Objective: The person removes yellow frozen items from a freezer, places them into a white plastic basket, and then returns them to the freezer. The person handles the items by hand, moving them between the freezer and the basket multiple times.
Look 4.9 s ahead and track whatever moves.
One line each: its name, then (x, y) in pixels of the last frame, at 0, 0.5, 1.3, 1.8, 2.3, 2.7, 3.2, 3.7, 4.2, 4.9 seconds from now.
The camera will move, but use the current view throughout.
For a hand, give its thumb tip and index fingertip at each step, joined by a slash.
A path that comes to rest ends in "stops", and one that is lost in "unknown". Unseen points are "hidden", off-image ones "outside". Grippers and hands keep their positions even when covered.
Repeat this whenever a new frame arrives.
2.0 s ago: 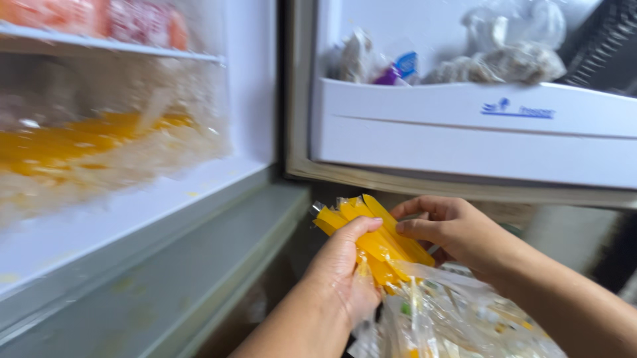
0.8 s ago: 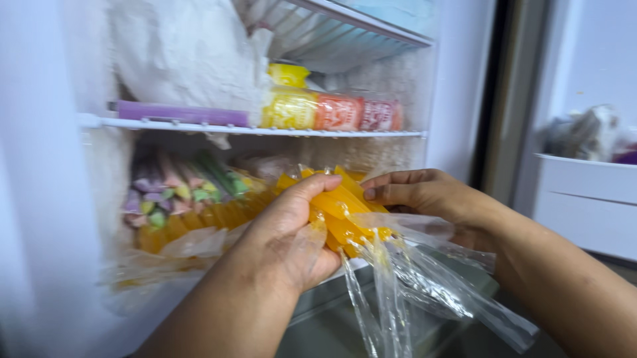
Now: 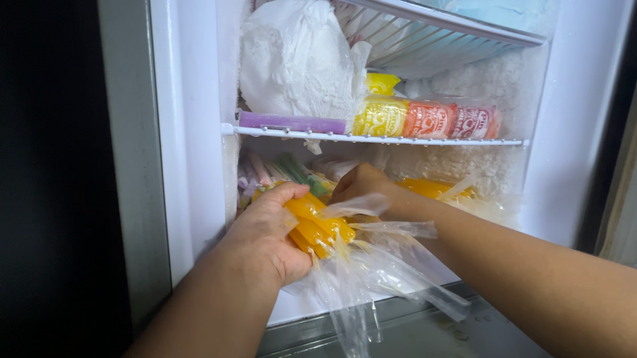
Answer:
right hand: (334, 208)/(339, 206) (337, 204)/(327, 204) (362, 211)/(363, 201) (343, 190)/(341, 199) (342, 215)/(331, 208) (390, 188)/(389, 177) (397, 195)/(395, 193) (326, 210)/(318, 210) (336, 201)/(337, 201) (324, 207)/(329, 205)

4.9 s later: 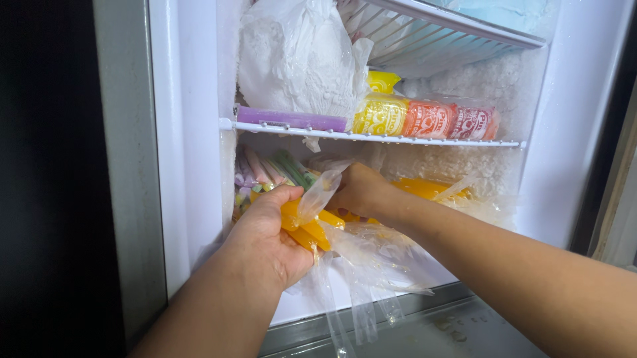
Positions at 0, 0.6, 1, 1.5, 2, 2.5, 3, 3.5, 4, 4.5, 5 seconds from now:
bunch of yellow ice pops: (305, 225) (306, 226) (301, 225) (299, 222) (299, 223) (299, 221) (299, 222) (298, 223) (302, 224) (296, 223) (292, 220)
left hand: (295, 187)/(308, 189) (296, 189)/(313, 191) (295, 189)/(310, 194) (290, 187)/(305, 189) (290, 188)/(299, 188) (288, 191)/(296, 194) (290, 189)/(295, 190) (290, 189)/(299, 186) (289, 191)/(302, 187) (282, 188)/(279, 193) (282, 187)/(287, 187)
right hand: (322, 205)/(327, 202) (310, 211)/(305, 208) (327, 191)/(328, 186) (343, 202)/(344, 195) (315, 200)/(312, 195) (339, 187)/(336, 190) (357, 205)/(351, 193) (304, 202)/(300, 204) (309, 211)/(299, 198) (314, 199)/(315, 195) (303, 180)/(303, 188)

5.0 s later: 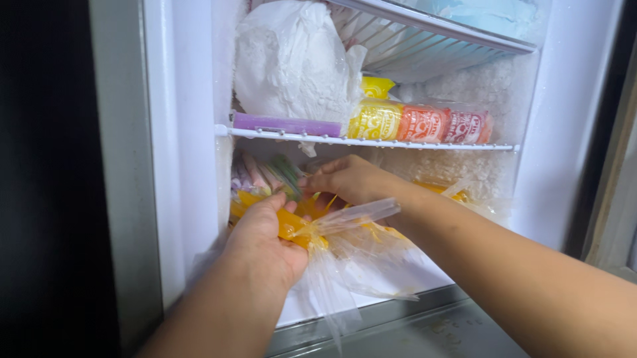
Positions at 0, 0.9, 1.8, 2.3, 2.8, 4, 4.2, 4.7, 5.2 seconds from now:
bunch of yellow ice pops: (291, 225) (329, 184) (360, 196) (347, 193) (348, 196) (345, 204) (348, 192) (360, 201) (340, 195)
left hand: (280, 192)/(285, 192) (291, 168)/(298, 179) (310, 215)/(297, 209) (316, 187)/(299, 196) (305, 183)/(309, 190) (337, 185)/(334, 196) (323, 178)/(312, 183) (274, 205)/(264, 194) (315, 171)/(287, 196)
right hand: (301, 186)/(301, 193) (338, 184)/(326, 187) (369, 193)/(357, 196) (358, 195)/(344, 202) (353, 194)/(337, 204) (353, 194)/(326, 203) (350, 196)/(329, 201) (361, 194)/(348, 201) (343, 188)/(333, 194)

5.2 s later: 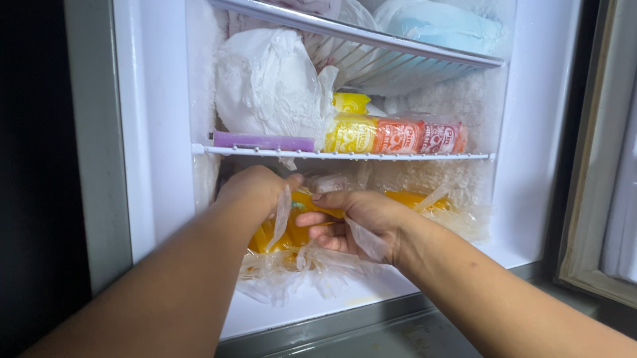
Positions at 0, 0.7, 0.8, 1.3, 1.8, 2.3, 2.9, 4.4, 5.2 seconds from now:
bunch of yellow ice pops: (317, 206) (283, 207) (278, 217) hidden hidden hidden hidden hidden hidden
left hand: (297, 183)/(271, 208) (249, 155)/(262, 169) (246, 159)/(267, 177) (230, 173)/(250, 196) (234, 173)/(264, 194) (247, 173)/(258, 195) (243, 167)/(256, 190) (383, 173)/(382, 183) outside
right hand: (319, 199)/(310, 205) (282, 194)/(278, 198) (270, 202)/(267, 206) (252, 235)/(250, 229) (251, 255)/(250, 244) (259, 254)/(258, 240) (264, 263)/(258, 262) (391, 226)/(385, 224) outside

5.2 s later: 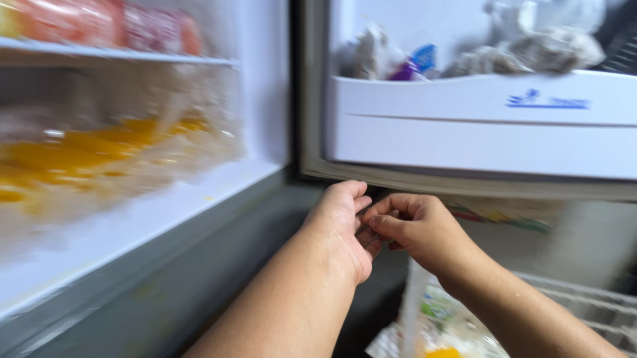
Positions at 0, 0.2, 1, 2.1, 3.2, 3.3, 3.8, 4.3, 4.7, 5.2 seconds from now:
second bunch of yellow ice pops: hidden hidden hidden outside outside outside (465, 340) (470, 340) (473, 341) (481, 346)
left hand: (359, 182)/(371, 194) (411, 213)/(422, 223) (469, 300)/(492, 315) (466, 308)/(493, 338) (480, 341)/(495, 350) (479, 343)/(498, 353) (458, 319)/(481, 326) (478, 323)/(484, 322) (481, 329)/(488, 326) (483, 326)/(499, 334)
right hand: (373, 220)/(368, 226) (425, 250)/(419, 253) outside outside/(488, 349) (569, 303)/(572, 312) (552, 299)/(553, 306) outside outside outside (502, 335)/(502, 333)

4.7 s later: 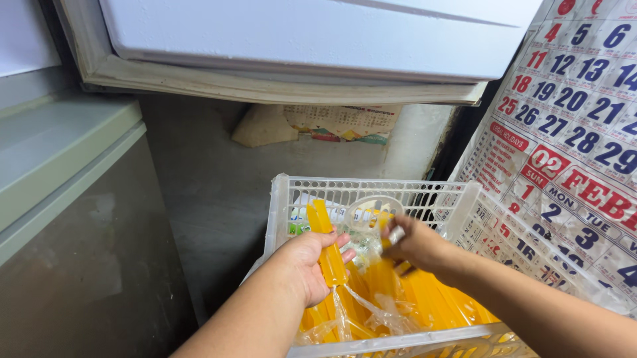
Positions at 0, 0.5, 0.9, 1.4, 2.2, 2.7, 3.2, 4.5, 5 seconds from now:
right hand: (379, 255)/(385, 242) (348, 234)/(349, 232) (403, 272)/(418, 271) (410, 286)/(409, 260) (344, 234)/(347, 228) (407, 284)/(414, 283) (395, 274)/(402, 270) (382, 227)/(388, 230) (430, 303)/(425, 280)

